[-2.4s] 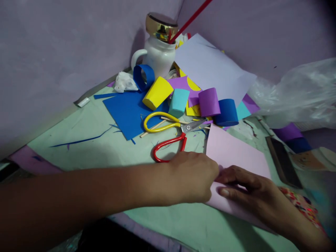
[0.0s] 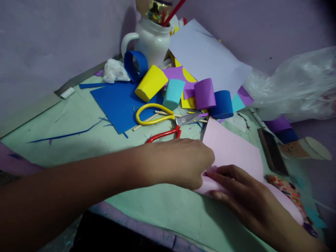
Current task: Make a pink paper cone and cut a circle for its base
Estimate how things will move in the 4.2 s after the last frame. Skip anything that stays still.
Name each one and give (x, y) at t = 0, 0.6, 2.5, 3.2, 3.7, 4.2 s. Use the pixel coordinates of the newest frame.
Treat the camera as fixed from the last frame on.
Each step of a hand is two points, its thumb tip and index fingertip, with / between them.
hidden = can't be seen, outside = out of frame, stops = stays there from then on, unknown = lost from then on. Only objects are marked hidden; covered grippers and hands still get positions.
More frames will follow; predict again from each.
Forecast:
pink paper sheet: (234, 160) (249, 160) (247, 189) (239, 183) (250, 183) (241, 170)
left hand: (193, 173)/(198, 173) (204, 190)/(208, 186) (216, 194)/(203, 198) (216, 189)/(198, 198) (252, 220)/(246, 206) (235, 184)/(210, 188)
right hand: (216, 192)/(205, 178) (215, 190)/(208, 177) outside outside/(263, 225) (285, 250)/(263, 221) (272, 208)/(255, 204)

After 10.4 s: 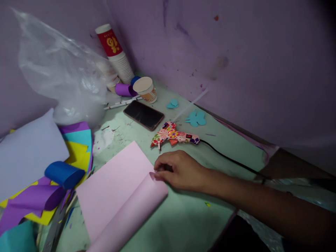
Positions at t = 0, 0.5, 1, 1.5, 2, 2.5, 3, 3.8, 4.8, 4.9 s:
pink paper sheet: (120, 200) (127, 196) (120, 203) (110, 205) (72, 245) (69, 250) (95, 223) (110, 224) (117, 246) (114, 237)
right hand: (156, 174)/(153, 172) (154, 173)/(154, 176) (156, 170)/(158, 163) outside/(90, 251) outside/(101, 237) outside/(100, 238) outside/(95, 243) outside/(114, 231) outside outside

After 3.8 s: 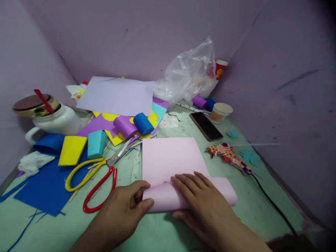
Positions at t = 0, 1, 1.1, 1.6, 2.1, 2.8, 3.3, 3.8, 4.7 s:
pink paper sheet: (176, 174) (182, 187) (181, 180) (180, 184) (179, 184) (179, 161) (184, 177) (174, 170) (174, 170)
dark blue paper cup: (143, 124) (143, 124) (143, 124) (143, 124) (147, 139) (158, 179) (184, 196) (184, 200) (202, 199)
left hand: (150, 197)/(150, 189) (157, 208)/(159, 194) (159, 243)/(161, 202) (145, 190)/(147, 191) (155, 121)/(146, 110) (162, 195)/(168, 160) (186, 208)/(190, 175) (182, 206)/(197, 188) (207, 208)/(215, 188)
right hand: (174, 211)/(170, 180) (235, 249)/(211, 235) (235, 244)/(211, 233) (238, 221)/(226, 220) (233, 233)/(221, 224) (206, 168)/(209, 175) (241, 229)/(232, 238) (215, 249)/(205, 190) (221, 230)/(215, 175)

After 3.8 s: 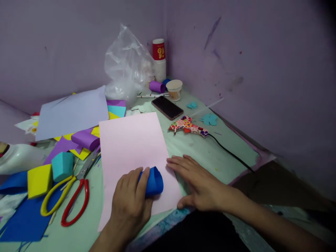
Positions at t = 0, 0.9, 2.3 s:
dark blue paper cup: (150, 183) (166, 175) (172, 175)
left hand: (148, 189)/(150, 169) (168, 181)/(169, 162) (7, 238)/(10, 228)
right hand: (177, 211)/(168, 167) (172, 195)/(165, 152) (174, 187)/(166, 166)

